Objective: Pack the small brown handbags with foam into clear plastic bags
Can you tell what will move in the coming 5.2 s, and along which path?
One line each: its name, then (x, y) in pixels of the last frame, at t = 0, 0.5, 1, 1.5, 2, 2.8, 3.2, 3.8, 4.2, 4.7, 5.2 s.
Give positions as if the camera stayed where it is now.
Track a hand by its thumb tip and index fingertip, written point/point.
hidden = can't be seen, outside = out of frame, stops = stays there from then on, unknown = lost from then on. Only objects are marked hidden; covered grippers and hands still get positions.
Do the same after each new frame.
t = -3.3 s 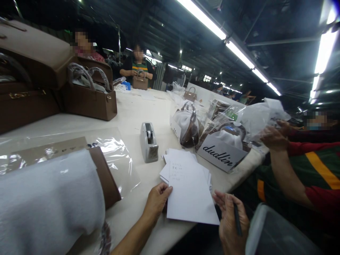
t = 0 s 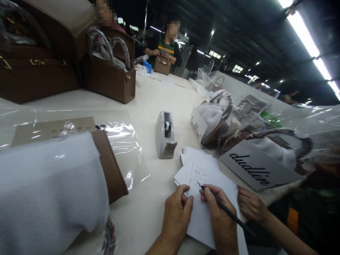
white paper sheet with handwriting: (211, 191) (210, 187) (209, 184) (210, 185) (210, 185) (210, 185) (210, 184) (211, 185) (206, 194) (210, 185) (210, 184)
black pen: (225, 209) (221, 206) (218, 206) (219, 206) (217, 205) (218, 206) (219, 209) (219, 208) (231, 205) (225, 203) (225, 204)
right hand: (209, 191)/(208, 188) (207, 188)/(205, 191) (201, 188)/(200, 192) (201, 188)/(200, 191) (200, 188)/(200, 190) (199, 188)/(200, 191) (199, 189)/(199, 191) (200, 188)/(200, 191) (213, 186)/(213, 184) (204, 188)/(204, 191) (203, 188)/(203, 188)

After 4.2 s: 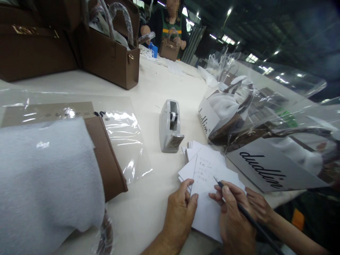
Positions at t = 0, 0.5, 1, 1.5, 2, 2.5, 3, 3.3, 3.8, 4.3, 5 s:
white paper sheet with handwriting: (214, 195) (219, 185) (219, 184) (219, 183) (219, 184) (218, 184) (219, 183) (219, 184) (216, 198) (227, 210) (255, 201)
black pen: (243, 211) (235, 207) (235, 207) (234, 207) (235, 208) (234, 208) (234, 208) (234, 207) (276, 227) (292, 254) outside
left hand: (195, 195)/(194, 183) (194, 195)/(194, 183) (194, 196)/(194, 184) (194, 195)/(194, 184) (194, 195)/(194, 183) (194, 196)/(194, 184) (194, 196)/(194, 184) (194, 195)/(194, 183) (195, 195)/(194, 183) (202, 203)/(194, 183) (242, 207)/(232, 206)
right hand: (223, 187)/(221, 184) (211, 187)/(210, 191) (210, 187)/(209, 187) (209, 187)/(207, 187) (209, 187)/(207, 187) (209, 187)/(207, 188) (209, 188)/(207, 188) (209, 188)/(208, 189) (259, 204)/(264, 195) (293, 240)/(291, 251) (318, 254)/outside

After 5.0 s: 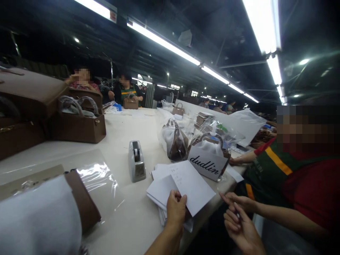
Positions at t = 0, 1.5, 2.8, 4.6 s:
blank white paper sheet: (161, 191) (161, 191) (175, 198) outside
right hand: (233, 203)/(233, 209) outside/(102, 236) (163, 176)/(171, 173) unknown

